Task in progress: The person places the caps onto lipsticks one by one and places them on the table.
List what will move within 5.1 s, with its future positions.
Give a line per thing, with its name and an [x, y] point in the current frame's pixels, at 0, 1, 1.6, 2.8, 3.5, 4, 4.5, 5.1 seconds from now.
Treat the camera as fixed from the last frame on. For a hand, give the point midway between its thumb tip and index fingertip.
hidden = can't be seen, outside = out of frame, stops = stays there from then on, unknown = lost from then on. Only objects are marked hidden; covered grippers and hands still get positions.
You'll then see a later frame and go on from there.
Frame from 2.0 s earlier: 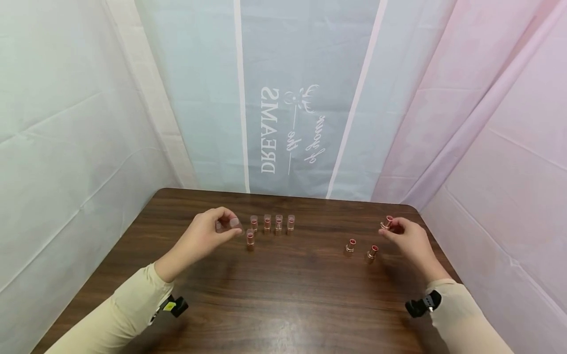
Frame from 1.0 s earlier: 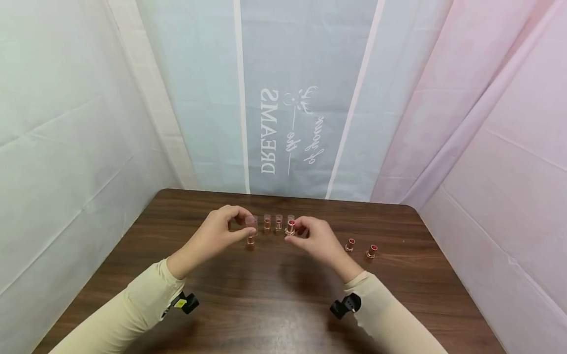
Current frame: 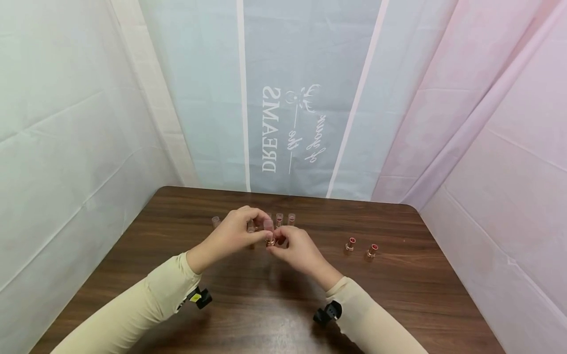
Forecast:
left hand: [274, 233] [272, 238] [269, 235] [234, 233] [225, 227] [227, 227] [223, 226] [218, 228]
right hand: [272, 248] [270, 249] [266, 245] [267, 243] [267, 244] [274, 237] [300, 235] [347, 237]

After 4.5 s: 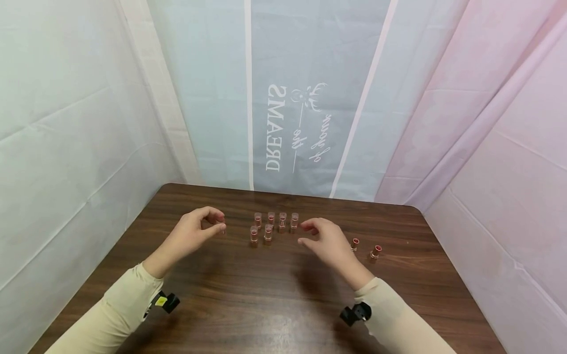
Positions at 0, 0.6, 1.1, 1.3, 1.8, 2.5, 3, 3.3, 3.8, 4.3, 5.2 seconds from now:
red lipstick with gold base: [376, 252] [376, 252] [376, 252] [376, 252] [376, 252] [376, 252] [377, 252] [377, 252] [376, 251] [373, 218] [282, 229]
clear lipstick cap: [219, 220] [219, 220] [219, 220] [219, 220] [219, 220] [218, 218] [213, 208] [220, 207] [238, 214] [245, 210] [262, 221]
left hand: [227, 224] [221, 226] [216, 222] [215, 221] [221, 221] [220, 222] [216, 214] [224, 212] [240, 216] [250, 216] [267, 231]
right hand: [304, 235] [351, 238] [368, 243] [373, 245] [386, 248] [387, 255] [381, 260] [378, 260] [379, 260] [375, 230] [285, 239]

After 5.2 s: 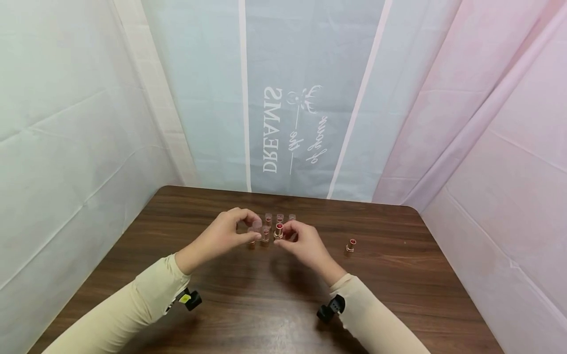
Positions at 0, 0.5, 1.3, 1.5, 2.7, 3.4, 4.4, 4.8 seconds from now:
clear lipstick cap: [257, 224] [263, 222] [267, 227] [268, 228] [272, 218] [281, 222] [280, 229] [280, 229]
left hand: [263, 234] [269, 229] [273, 234] [274, 235] [273, 230] [246, 230] [238, 228] [226, 226]
right hand: [281, 241] [272, 247] [271, 246] [272, 246] [275, 236] [281, 237] [287, 235] [322, 219]

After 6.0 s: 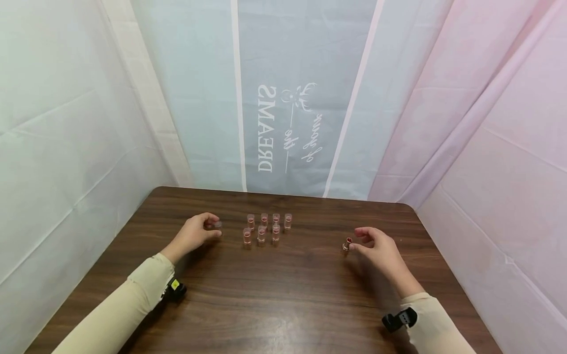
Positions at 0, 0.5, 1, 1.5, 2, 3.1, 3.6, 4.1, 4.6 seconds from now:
red lipstick with gold base: [346, 244] [346, 244] [347, 244] [347, 245] [348, 241] [284, 223] [267, 228] stops
clear lipstick cap: [218, 226] [218, 226] [219, 216] [238, 202] [250, 200] [260, 207] [261, 209] [262, 214] [264, 218]
left hand: [221, 227] [222, 230] [225, 220] [243, 209] [256, 206] [267, 213] [269, 213] [269, 220] [270, 224]
right hand: [358, 239] [357, 245] [352, 249] [350, 250] [349, 248] [285, 233] [267, 242] [264, 240] [265, 236]

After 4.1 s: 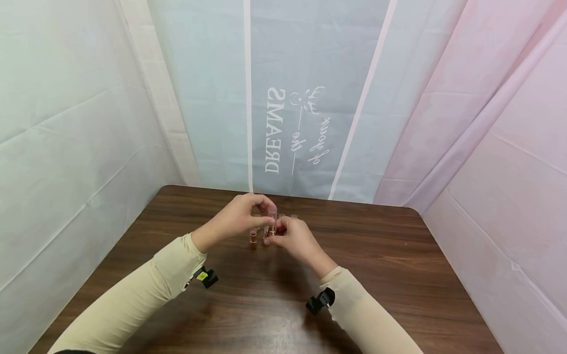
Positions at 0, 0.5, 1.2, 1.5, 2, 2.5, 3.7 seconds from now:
red lipstick with gold base: [272, 230] [274, 229] [276, 224] [276, 224] [292, 216] [297, 226] [293, 236]
clear lipstick cap: [272, 214] [273, 218] [276, 217] [277, 217] [295, 208] [299, 219] [294, 230]
left hand: [277, 220] [278, 224] [281, 223] [283, 223] [273, 224] [261, 234] [258, 237]
right hand: [271, 239] [273, 236] [275, 234] [276, 235] [291, 226] [298, 236] [295, 245]

